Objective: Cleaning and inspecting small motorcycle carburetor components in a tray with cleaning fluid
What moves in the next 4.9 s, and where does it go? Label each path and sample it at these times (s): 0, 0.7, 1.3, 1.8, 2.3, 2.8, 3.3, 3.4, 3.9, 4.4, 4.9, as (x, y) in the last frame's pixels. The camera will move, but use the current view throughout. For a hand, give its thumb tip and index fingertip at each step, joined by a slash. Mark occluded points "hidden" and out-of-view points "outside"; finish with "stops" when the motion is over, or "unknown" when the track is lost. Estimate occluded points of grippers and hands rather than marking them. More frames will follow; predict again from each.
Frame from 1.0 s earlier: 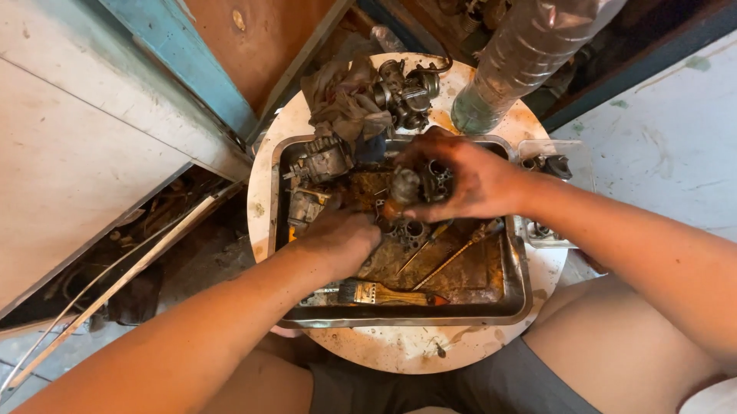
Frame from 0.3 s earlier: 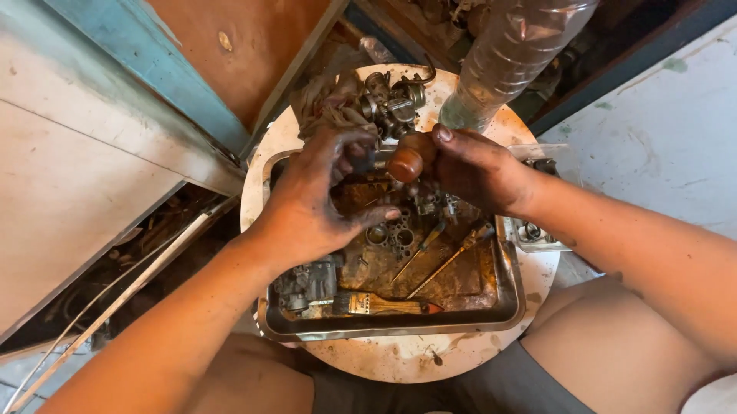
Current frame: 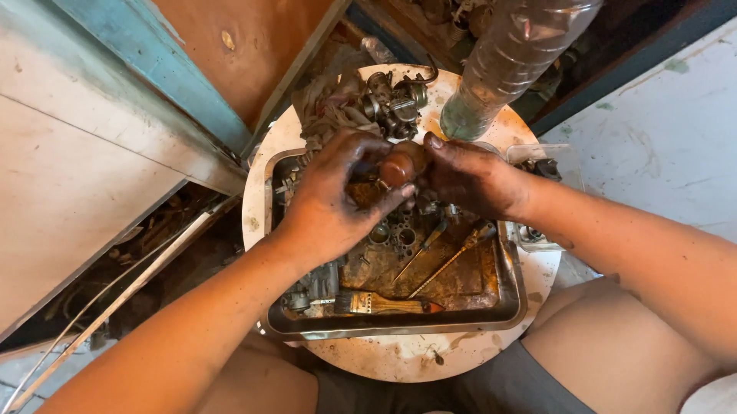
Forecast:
small metal carburetor part with brown cap: (403, 164) (396, 161) (400, 164) (406, 155) (402, 175) (408, 186) (402, 164) (397, 175) (384, 175) (371, 209) (370, 199)
clear plastic bottle: (516, 55) (516, 55) (516, 55) (516, 55) (516, 55) (516, 55) (516, 55) (516, 55) (516, 55) (508, 45) (484, 96)
left hand: (404, 198)/(388, 154) (405, 187)/(385, 137) (396, 192)/(385, 167) (370, 173)/(370, 141) (399, 212)/(388, 173) (394, 186)/(399, 175) (411, 196)/(396, 136) (418, 205)/(404, 141) (408, 212)/(404, 173) (387, 232)/(395, 206) (387, 227)/(392, 191)
right hand: (434, 143)/(394, 170) (427, 147)/(385, 169) (428, 153)/(394, 181) (437, 139)/(399, 168) (431, 178)/(399, 166) (436, 184)/(398, 174) (437, 153)/(397, 180) (435, 168)/(383, 163) (513, 97)/outside (473, 85)/outside (490, 61)/(500, 57)

